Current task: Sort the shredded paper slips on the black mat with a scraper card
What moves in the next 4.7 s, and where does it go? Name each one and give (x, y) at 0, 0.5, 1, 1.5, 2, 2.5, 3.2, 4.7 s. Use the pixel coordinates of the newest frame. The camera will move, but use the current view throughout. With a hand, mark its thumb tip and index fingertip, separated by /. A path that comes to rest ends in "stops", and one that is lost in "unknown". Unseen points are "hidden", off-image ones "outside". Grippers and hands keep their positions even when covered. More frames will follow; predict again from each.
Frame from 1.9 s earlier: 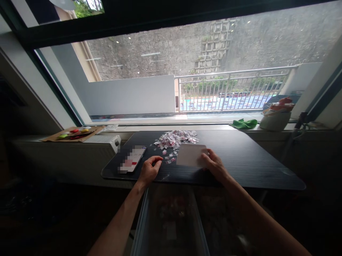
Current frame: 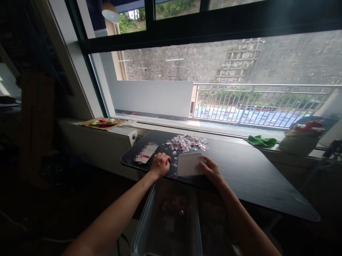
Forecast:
white scraper card: (190, 164) (188, 166) (191, 159) (190, 156) (187, 158) (184, 156) (190, 163) (187, 163)
left hand: (167, 162)/(170, 162) (166, 161)/(170, 156) stops
right hand: (199, 162)/(198, 158) (197, 163)/(195, 159) (200, 160)/(199, 155) (198, 158)/(199, 152) (195, 160)/(195, 154) (190, 159)/(191, 155) (200, 164)/(198, 160) (195, 164)/(195, 158)

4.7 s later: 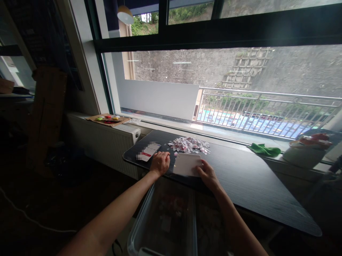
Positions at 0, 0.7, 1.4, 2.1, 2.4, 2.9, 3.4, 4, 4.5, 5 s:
white scraper card: (188, 165) (184, 166) (199, 157) (193, 159) (192, 159) (193, 159) (195, 157) (191, 159) (195, 158) (203, 161)
left hand: (168, 157)/(170, 156) (168, 156)/(170, 156) (168, 160)/(169, 161) (169, 160)/(170, 161) (170, 161)/(172, 161) (170, 162)/(173, 162) (171, 162)/(174, 162) (172, 163)/(175, 161) (170, 159)/(173, 159) (173, 162)/(176, 162)
right hand: (196, 166)/(196, 161) (193, 169)/(192, 164) (206, 161)/(207, 158) (202, 161)/(201, 158) (201, 162)/(200, 157) (203, 162)/(202, 157) (203, 161)/(202, 157) (200, 162)/(199, 157) (204, 162)/(202, 158) (213, 163)/(211, 159)

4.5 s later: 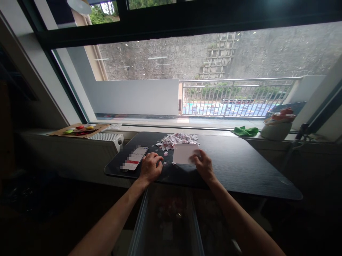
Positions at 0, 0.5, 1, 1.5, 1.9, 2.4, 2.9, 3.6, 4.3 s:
white scraper card: (186, 154) (194, 155) (196, 155) (197, 159) (201, 161) (217, 163) (217, 169) (213, 170) (180, 153)
small paper slip: (174, 164) (174, 164) (174, 164) (174, 164) (191, 171) (205, 178) (206, 182) hidden hidden
left hand: (160, 162)/(163, 160) (164, 164)/(168, 163) (181, 165)/(182, 168) (175, 167)/(178, 166) (159, 163)/(163, 161) stops
right hand: (195, 157)/(192, 153) (203, 155)/(201, 152) (206, 156)/(205, 153) (207, 158)/(204, 155) (214, 159)/(209, 156) (228, 166)/(225, 161) (228, 171)/(225, 167) (224, 171)/(219, 164) (187, 157)/(186, 152)

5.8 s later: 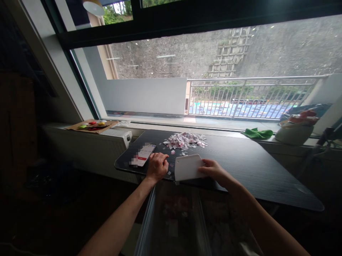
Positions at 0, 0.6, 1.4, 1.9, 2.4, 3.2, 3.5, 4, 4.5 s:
white scraper card: (189, 168) (187, 164) (187, 154) (185, 156) (183, 160) (180, 162) (181, 163) (204, 154) (201, 152)
right hand: (197, 170)/(195, 165) (195, 166)/(194, 160) (195, 158)/(195, 153) (193, 160)/(192, 154) (190, 163)/(189, 157) (188, 165)/(186, 160) (189, 166)/(187, 160) (212, 157)/(212, 154) (208, 155)/(208, 151)

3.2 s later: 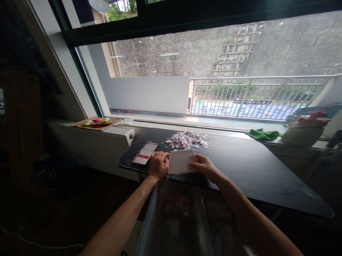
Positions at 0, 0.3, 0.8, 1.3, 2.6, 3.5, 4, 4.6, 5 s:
white scraper card: (182, 161) (183, 162) (207, 154) (204, 151) (199, 158) (184, 144) stops
right hand: (190, 165)/(189, 159) (192, 166)/(190, 160) (215, 158)/(215, 154) (211, 155)/(211, 151) (209, 161)/(207, 156) (193, 147)/(189, 142) stops

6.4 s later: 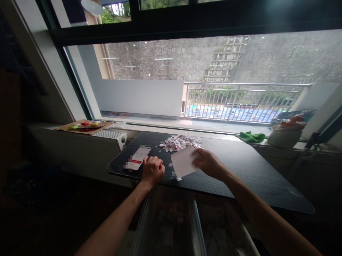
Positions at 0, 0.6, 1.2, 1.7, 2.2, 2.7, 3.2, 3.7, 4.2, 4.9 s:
white scraper card: (185, 161) (227, 166) (224, 176) (217, 168) (195, 161) (189, 162) (189, 165) (182, 166) (181, 165) (185, 169)
small paper slip: (179, 178) (211, 179) (210, 189) hidden hidden hidden hidden hidden hidden hidden
right hand: (198, 161)/(193, 158) (238, 172)/(235, 167) (234, 180)/(231, 174) (225, 172)/(224, 167) (202, 166)/(201, 161) (195, 166)/(195, 161) (196, 169)/(195, 164) (191, 168)/(189, 162) (189, 168)/(187, 164) (193, 171)/(191, 165)

